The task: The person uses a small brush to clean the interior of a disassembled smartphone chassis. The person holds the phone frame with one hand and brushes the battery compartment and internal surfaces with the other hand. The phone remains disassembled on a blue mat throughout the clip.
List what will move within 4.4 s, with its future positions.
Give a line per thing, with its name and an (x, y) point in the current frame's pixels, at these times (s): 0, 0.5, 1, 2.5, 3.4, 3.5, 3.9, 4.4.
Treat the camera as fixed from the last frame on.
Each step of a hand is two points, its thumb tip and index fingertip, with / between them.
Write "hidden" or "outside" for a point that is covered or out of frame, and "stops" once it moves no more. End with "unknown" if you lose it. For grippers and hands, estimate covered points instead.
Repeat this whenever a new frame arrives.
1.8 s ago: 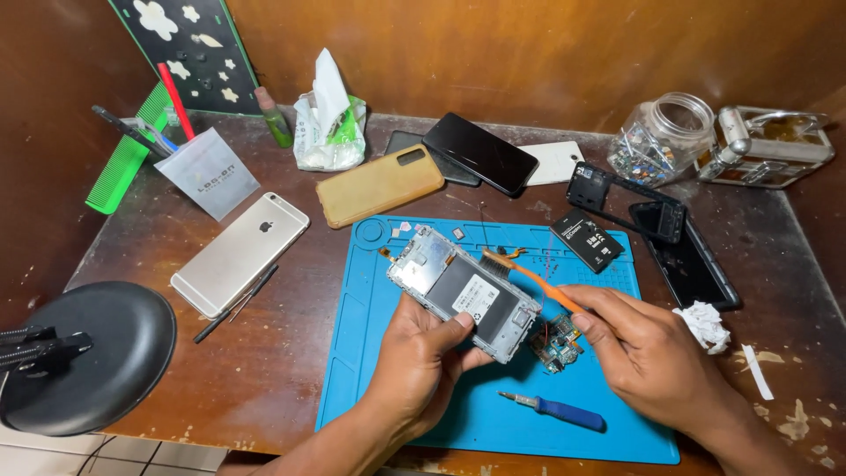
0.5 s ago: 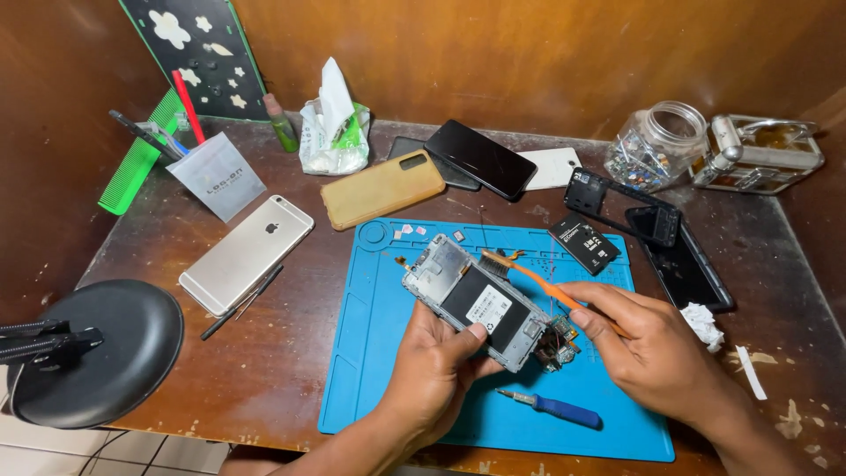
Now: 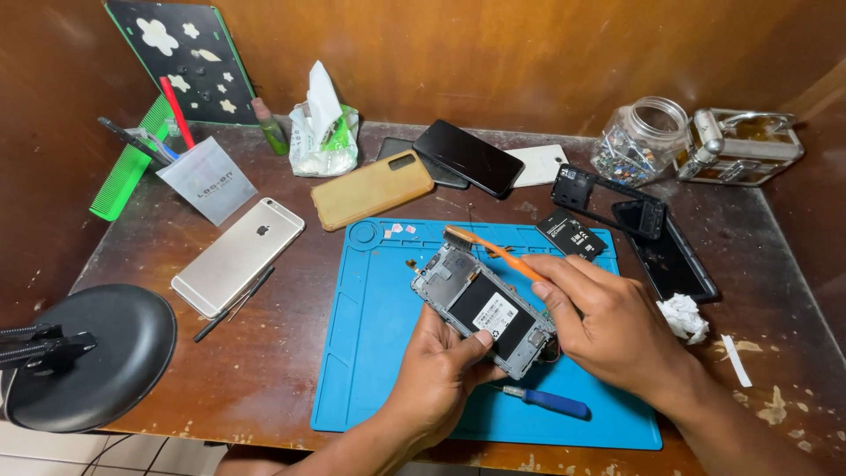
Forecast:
gray smartphone chassis: (482, 309) (476, 304) (472, 299) (462, 291) (464, 294) (461, 294) (457, 291) (454, 290)
orange toothbrush: (513, 262) (491, 270) (491, 276) (482, 315) (493, 273) (483, 296) (483, 299) (491, 298)
left hand: (489, 331)/(473, 285) (485, 325)/(468, 274) (477, 321)/(466, 276) (472, 349)/(457, 271) (473, 346)/(453, 269) (472, 347)/(449, 267) (467, 344)/(450, 265) (458, 345)/(437, 260)
right hand: (541, 285)/(521, 258) (542, 297)/(505, 264) (553, 304)/(502, 271) (537, 337)/(495, 309) (547, 300)/(509, 270) (527, 319)/(489, 289) (528, 321)/(492, 291) (534, 323)/(500, 289)

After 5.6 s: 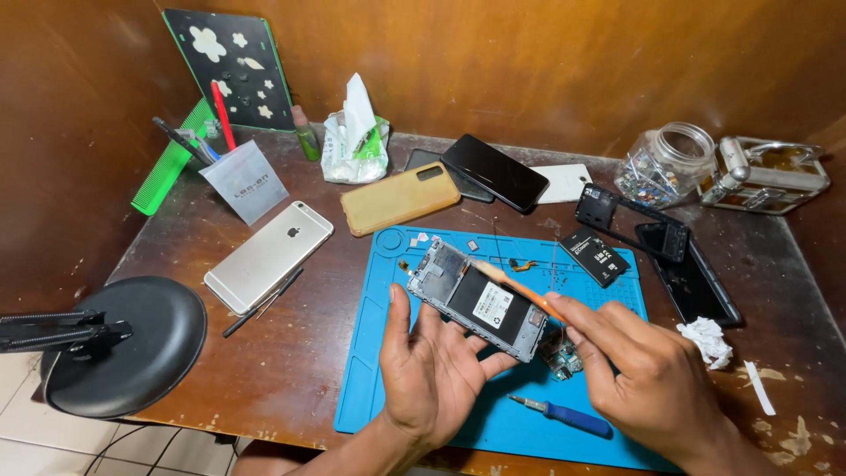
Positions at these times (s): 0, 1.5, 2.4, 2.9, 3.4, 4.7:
gray smartphone chassis: (477, 299) (475, 297) (459, 285) (464, 289) (472, 294) (463, 292)
orange toothbrush: (535, 299) (539, 305) (559, 314) (566, 317) (558, 326) (543, 314)
left hand: (396, 287)/(466, 256) (390, 287)/(463, 257) (378, 274)/(445, 244) (382, 277)/(450, 247) (392, 290)/(457, 256) (380, 290)/(448, 251)
right hand: (579, 331)/(552, 299) (579, 336)/(549, 300) (603, 341)/(568, 304) (608, 345)/(580, 309) (608, 359)/(571, 324) (593, 346)/(556, 310)

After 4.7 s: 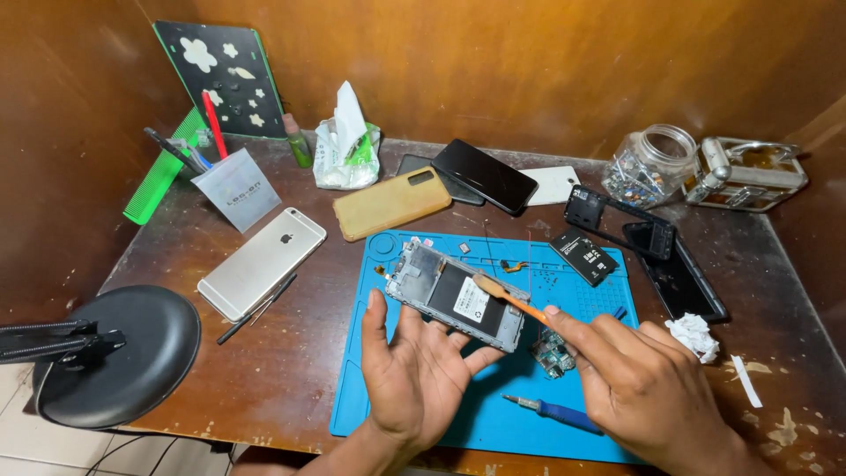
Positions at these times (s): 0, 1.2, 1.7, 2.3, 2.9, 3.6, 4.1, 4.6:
gray smartphone chassis: (456, 294) (452, 284) (475, 300) (453, 282) (450, 281) (456, 284) (452, 285) (472, 298)
orange toothbrush: (535, 313) (539, 342) (531, 312) (554, 332) (565, 333) (558, 359) (560, 344) (536, 350)
left hand: (375, 293)/(441, 254) (372, 283)/(431, 252) (393, 294)/(464, 259) (373, 279)/(427, 241) (373, 276)/(425, 244) (377, 277)/(435, 243) (370, 278)/(436, 246) (389, 291)/(462, 257)
right hand: (584, 345)/(548, 310) (600, 377)/(550, 340) (586, 349)/(542, 310) (598, 366)/(567, 329) (602, 363)/(578, 324) (578, 368)/(564, 357) (578, 358)/(567, 351) (553, 363)/(548, 350)

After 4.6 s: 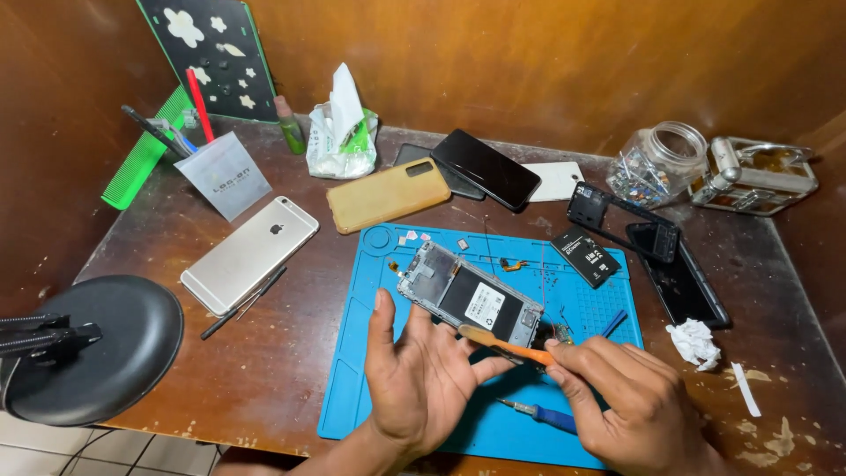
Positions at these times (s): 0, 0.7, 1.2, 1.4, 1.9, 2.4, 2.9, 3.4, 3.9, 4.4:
gray smartphone chassis: (471, 300) (473, 304) (465, 297) (458, 298) (463, 302) (487, 318) (448, 310) (450, 319) (455, 322) (456, 329)
orange toothbrush: (535, 354) (534, 354) (571, 359) (583, 354) (592, 339) (587, 324) (578, 314) (562, 320) (575, 306) (586, 275)
small circuit board: (555, 338) (555, 338) (555, 338) (555, 338) (555, 338) (555, 338) (555, 338) (557, 353) (573, 358) (578, 360)
left hand: (383, 291)/(461, 255) (396, 293)/(470, 263) (381, 286)/(451, 255) (375, 287)/(436, 261) (375, 288)/(441, 255) (403, 292)/(478, 271) (461, 313)/(456, 275) (451, 322)/(440, 279) (451, 339)/(398, 265) (450, 334)/(436, 269)
right hand: (553, 369)/(548, 354) (554, 362)/(550, 350) (595, 369)/(588, 355) (606, 366)/(599, 354) (608, 350)/(599, 343) (602, 336)/(592, 327) (569, 350)/(567, 317) (564, 358)/(555, 322) (578, 360)/(574, 335) (574, 331)/(566, 308)

